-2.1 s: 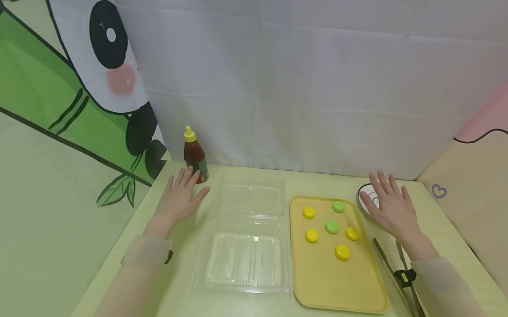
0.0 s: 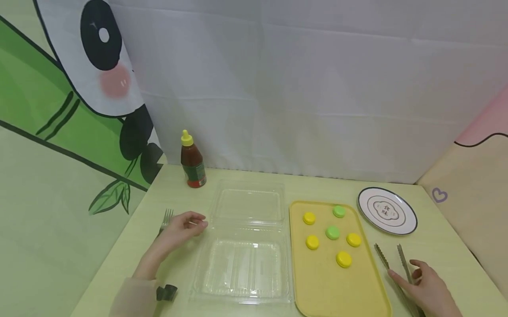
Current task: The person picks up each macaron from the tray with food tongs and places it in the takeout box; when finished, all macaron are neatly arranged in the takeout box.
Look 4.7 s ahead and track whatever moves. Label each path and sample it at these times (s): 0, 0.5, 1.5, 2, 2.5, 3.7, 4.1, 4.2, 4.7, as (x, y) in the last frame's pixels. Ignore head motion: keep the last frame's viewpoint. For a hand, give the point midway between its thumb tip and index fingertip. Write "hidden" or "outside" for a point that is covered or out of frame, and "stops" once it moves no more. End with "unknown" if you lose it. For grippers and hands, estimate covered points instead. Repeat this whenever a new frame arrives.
metal food tongs: (403, 282) (403, 282) (404, 279) (407, 273) (414, 261) (404, 231) (395, 226) (393, 226) (382, 224)
right hand: (393, 265) (390, 271) (392, 275) (398, 269) (404, 261) (394, 238) (385, 229) (382, 228) (370, 227)

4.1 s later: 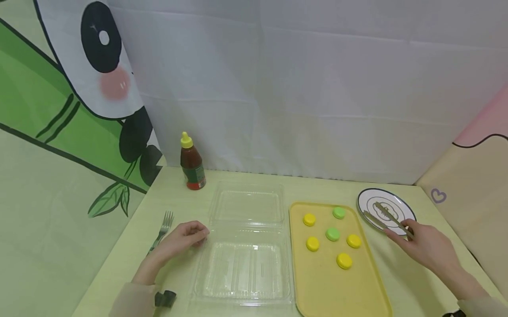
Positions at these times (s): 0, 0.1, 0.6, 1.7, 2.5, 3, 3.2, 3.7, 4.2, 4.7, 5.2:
metal food tongs: (395, 227) (393, 226) (382, 224) (362, 224) (362, 224) (362, 225) (362, 225) (363, 223) (357, 218) (346, 218) (332, 218)
green macaron: (339, 213) (339, 213) (339, 213) (339, 213) (338, 214) (338, 213) (339, 214) (338, 212) (332, 207) (321, 207) (305, 208)
right hand: (384, 230) (382, 229) (370, 228) (351, 227) (350, 229) (349, 228) (350, 229) (350, 224) (347, 225) (336, 224) (325, 228)

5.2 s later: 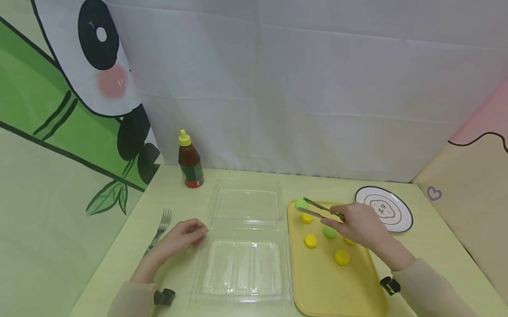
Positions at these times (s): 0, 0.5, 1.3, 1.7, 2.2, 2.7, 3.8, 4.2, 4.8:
metal food tongs: (329, 214) (310, 219) (282, 230) (270, 234) (260, 240) (253, 244) (250, 249) stops
green macaron: (302, 204) (282, 211) (254, 225) (242, 232) (232, 239) (226, 245) (222, 249) stops
right hand: (322, 223) (306, 227) (279, 238) (266, 242) (257, 247) (247, 251) stops

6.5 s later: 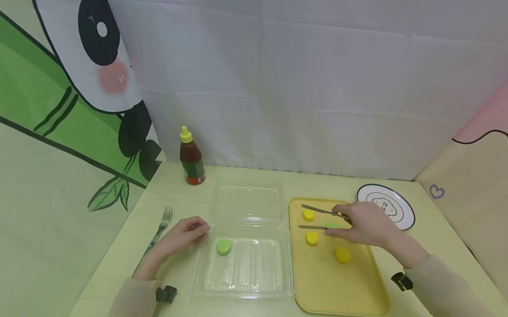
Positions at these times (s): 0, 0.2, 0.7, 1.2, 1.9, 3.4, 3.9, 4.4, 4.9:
metal food tongs: (331, 221) (341, 221) (361, 222) (373, 229) (380, 238) (383, 241) (383, 239) (380, 234) (370, 228)
yellow macaron: (353, 236) (353, 236) (353, 236) (353, 236) (353, 236) (353, 235) (353, 235) (351, 230) (339, 225)
right hand: (321, 226) (332, 225) (352, 227) (364, 234) (371, 242) (375, 246) (375, 245) (373, 241) (362, 235)

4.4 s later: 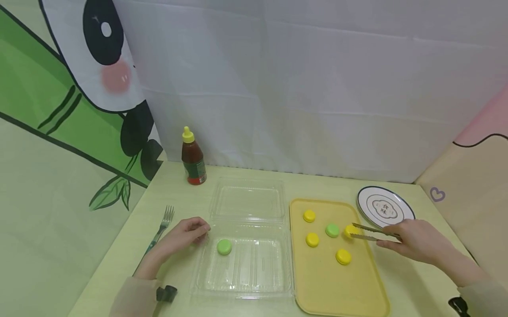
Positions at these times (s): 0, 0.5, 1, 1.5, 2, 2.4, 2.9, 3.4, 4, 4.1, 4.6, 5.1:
metal food tongs: (381, 236) (371, 229) (356, 227) (341, 227) (326, 229) (310, 233) (292, 238) (278, 244) (265, 253) (262, 254) (253, 261) (250, 263)
yellow macaron: (352, 232) (340, 226) (324, 224) (310, 226) (295, 230) (280, 235) (262, 242) (249, 251) (235, 261) (233, 263) (224, 271) (220, 273)
right hand: (373, 242) (363, 237) (349, 233) (336, 234) (321, 236) (308, 239) (290, 244) (275, 249) (262, 257) (260, 258) (250, 265) (247, 267)

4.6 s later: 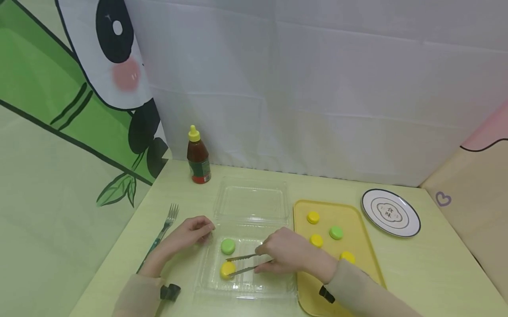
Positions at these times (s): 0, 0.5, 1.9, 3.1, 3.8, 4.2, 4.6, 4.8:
metal food tongs: (257, 261) (254, 262) (252, 263) (272, 247) (308, 233) (327, 230) (345, 229) (350, 230)
right hand: (254, 265) (251, 267) (249, 267) (266, 250) (300, 237) (317, 235) (335, 234) (341, 234)

